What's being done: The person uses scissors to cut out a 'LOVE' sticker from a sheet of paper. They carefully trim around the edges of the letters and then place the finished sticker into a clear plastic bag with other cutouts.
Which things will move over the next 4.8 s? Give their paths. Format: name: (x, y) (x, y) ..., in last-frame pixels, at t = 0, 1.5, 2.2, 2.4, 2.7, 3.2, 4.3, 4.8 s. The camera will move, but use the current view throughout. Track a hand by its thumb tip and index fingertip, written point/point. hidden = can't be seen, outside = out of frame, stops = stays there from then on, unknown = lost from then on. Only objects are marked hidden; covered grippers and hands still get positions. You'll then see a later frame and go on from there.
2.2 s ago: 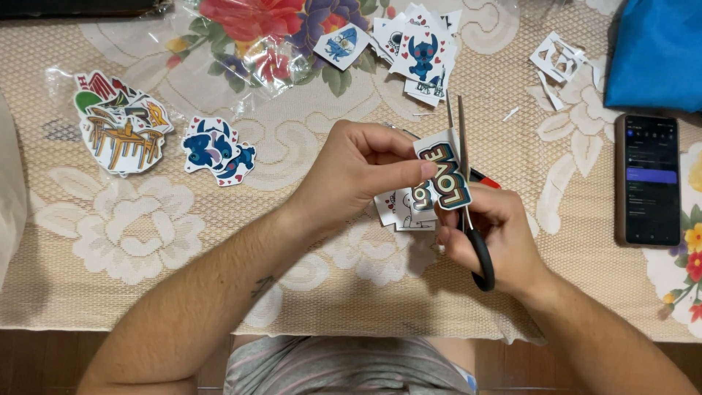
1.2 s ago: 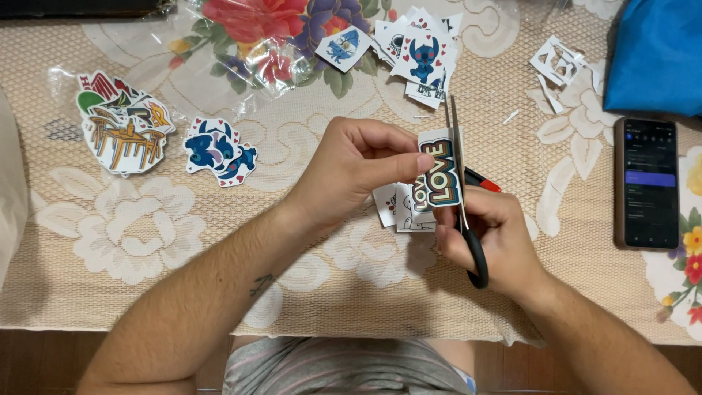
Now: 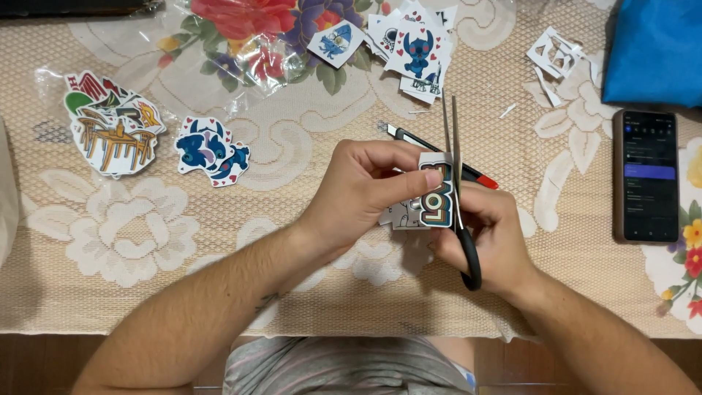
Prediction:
trimmed LOVE sticker: (435, 192) (415, 172) (416, 175) (415, 174) (412, 171) (415, 177) (408, 161) (418, 168)
left hand: (439, 179)/(435, 177) (428, 161)/(429, 158) (429, 163)/(429, 162) (428, 162)/(428, 162) (428, 159)/(426, 158) (431, 168)/(429, 163) (426, 157)/(427, 144) (435, 171)/(434, 153)
right hand: (425, 228)/(428, 224) (426, 228)/(440, 240) (416, 220)/(438, 233) (418, 218)/(438, 233) (422, 225)/(436, 237) (419, 225)/(439, 235) (423, 228)/(438, 240) (425, 225)/(444, 235)

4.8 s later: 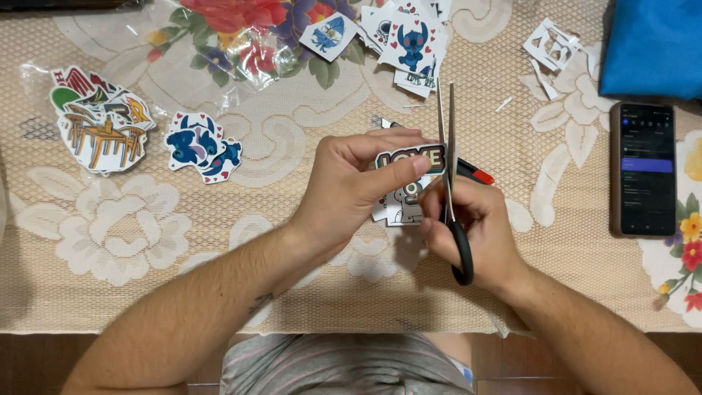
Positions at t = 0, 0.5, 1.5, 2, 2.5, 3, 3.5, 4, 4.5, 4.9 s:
trimmed LOVE sticker: (410, 162) (411, 166) (414, 167) (415, 165) (412, 159) (401, 140) (409, 153) (408, 152) (405, 142) (403, 137)
left hand: (428, 164)/(427, 147) (426, 167)/(428, 151) (431, 172)/(428, 157) (430, 172)/(429, 161) (426, 163)/(425, 157) (415, 142)/(406, 157) (420, 154)/(409, 168) (420, 152)/(413, 164) (415, 144)/(396, 168) (413, 141)/(407, 154)

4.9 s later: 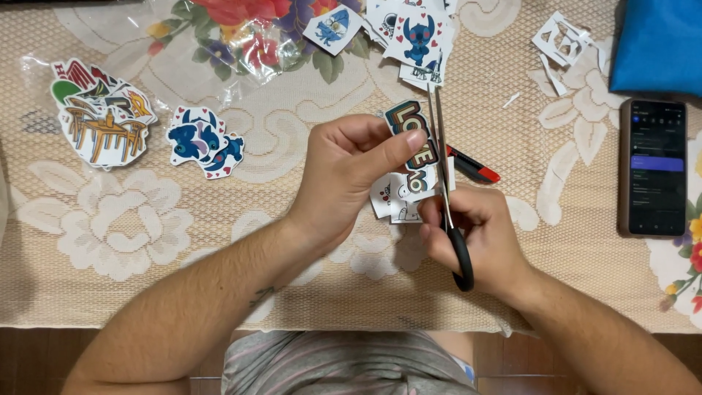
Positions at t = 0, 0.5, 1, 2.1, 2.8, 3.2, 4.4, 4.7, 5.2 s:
black-handled scissors: (445, 197) (443, 198) (450, 194) (488, 140) (513, 113) (506, 113) (510, 116) (491, 125) (479, 122)
trimmed LOVE sticker: (411, 134) (412, 134) (414, 137) (193, 154) (193, 146) (193, 146) (192, 146) (203, 142) (288, 153)
bunch of trimmed blue Stitch stickers: (205, 142) (205, 142) (205, 142) (205, 142) (205, 142) (205, 142) (202, 144) (213, 141) (293, 157)
left hand: (421, 138)/(414, 151) (422, 137)/(406, 157) (424, 141)/(406, 158) (212, 155)/(183, 153) (411, 199)/(403, 167) (409, 193)/(410, 181) (194, 137)/(185, 106) (211, 196)/(197, 153) (270, 185)/(268, 164)
right hand: (420, 227)/(440, 240) (422, 229)/(438, 239) (424, 223)/(439, 235) (444, 157)/(460, 153) (471, 124)/(497, 106) (464, 126)/(492, 107) (472, 134)/(513, 111) (487, 159)/(493, 110) (279, 179)/(275, 107)

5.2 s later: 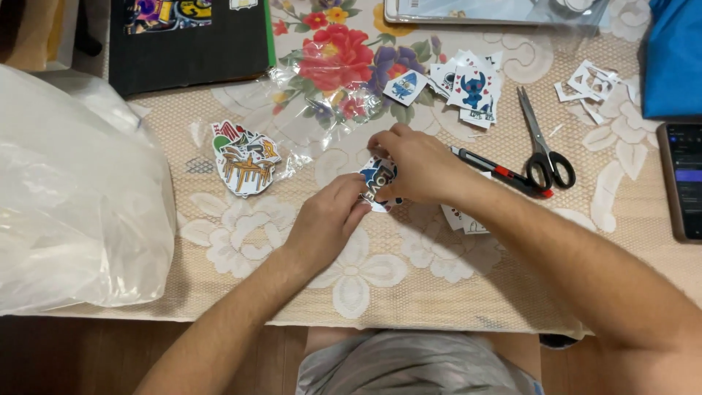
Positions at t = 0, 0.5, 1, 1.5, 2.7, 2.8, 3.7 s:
trimmed LOVE sticker: (377, 181) (381, 187) (387, 195) (378, 190) (428, 124) (422, 118) hidden
bunch of trimmed blue Stitch stickers: (380, 184) (385, 189) (382, 193) (382, 191) (433, 117) (429, 111) (360, 165)
clear plastic bag of stickers: (287, 121) (287, 121) (301, 113) (296, 114) (320, 130) stops
left hand: (369, 205)/(367, 189) (358, 63)/(388, 57) (328, 83)/(340, 82) (317, 67)/(345, 52) (312, 66)/(341, 77) (321, 76)/(340, 86) (313, 86)/(344, 76)
right hand: (378, 200)/(372, 146) (382, 198)/(384, 186) (396, 212)/(376, 182) (388, 211)/(374, 175) (415, 121)/(418, 106) (409, 114)/(411, 99) (363, 173)/(363, 169)

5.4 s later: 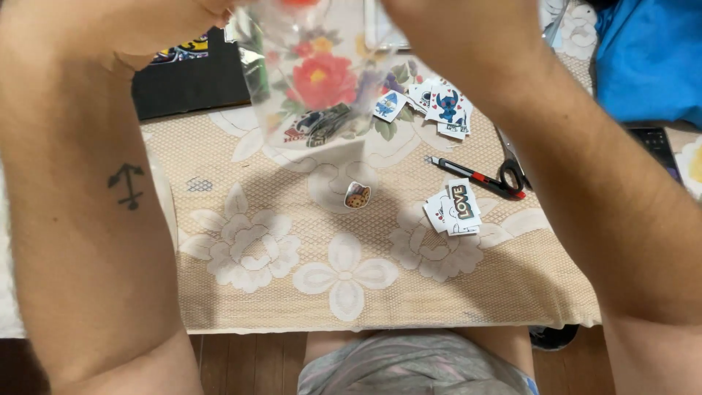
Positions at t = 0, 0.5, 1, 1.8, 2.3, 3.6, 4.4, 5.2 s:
black-handled scissors: (509, 162) (509, 162) (509, 162) (509, 162) (509, 162) (509, 162) (512, 150) (537, 131)
LOVE sticker on white rectangular paper: (461, 202) (461, 202) (461, 202) (461, 202) (461, 202) (471, 196) (441, 176) (424, 159)
bunch of trimmed blue Stitch stickers: hidden hidden (335, 145) (379, 191) (339, 205) hidden hidden hidden
clear plastic bag of stickers: hidden hidden (341, 100) (375, 135) (320, 158) (291, 160) stops
small cookie sticker: (356, 195) (351, 197) (358, 201) (428, 77) (281, 181) hidden (287, 194) (287, 194)

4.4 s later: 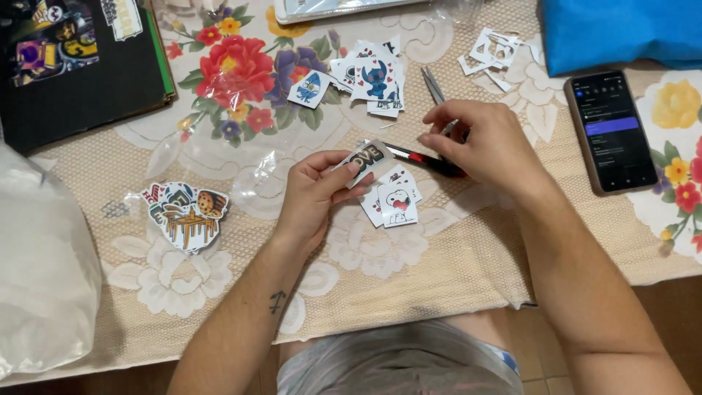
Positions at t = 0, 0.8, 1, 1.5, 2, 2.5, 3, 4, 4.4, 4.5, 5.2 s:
black-handled scissors: (448, 118) (459, 97) (435, 106) (443, 134) (461, 117) (486, 99) (526, 76) (407, 112) (380, 156) (375, 156) (371, 148)
LOVE sticker on white rectangular paper: (364, 161) (340, 145) (340, 148) (350, 168) (345, 171) (352, 179) (355, 164) (355, 156) (360, 152) (360, 154) (371, 157)
left hand: (357, 164)/(356, 156) (351, 157)/(352, 161) (352, 158)/(352, 167) (367, 175)/(361, 175) (356, 174)/(349, 174) (370, 184)/(363, 183) (337, 166)/(343, 171) (373, 152)/(372, 154) (381, 147)/(378, 154) (378, 148)/(374, 156) (393, 146)/(390, 179)
right hand: (429, 141)/(429, 121) (475, 127)/(479, 76) (426, 135)/(441, 99) (381, 166)/(390, 151) (384, 172)/(389, 161) (391, 166)/(397, 155) (398, 156)/(410, 146) (386, 196)/(406, 174) (366, 219)/(391, 206) (367, 216)/(391, 205) (371, 203)/(389, 200)

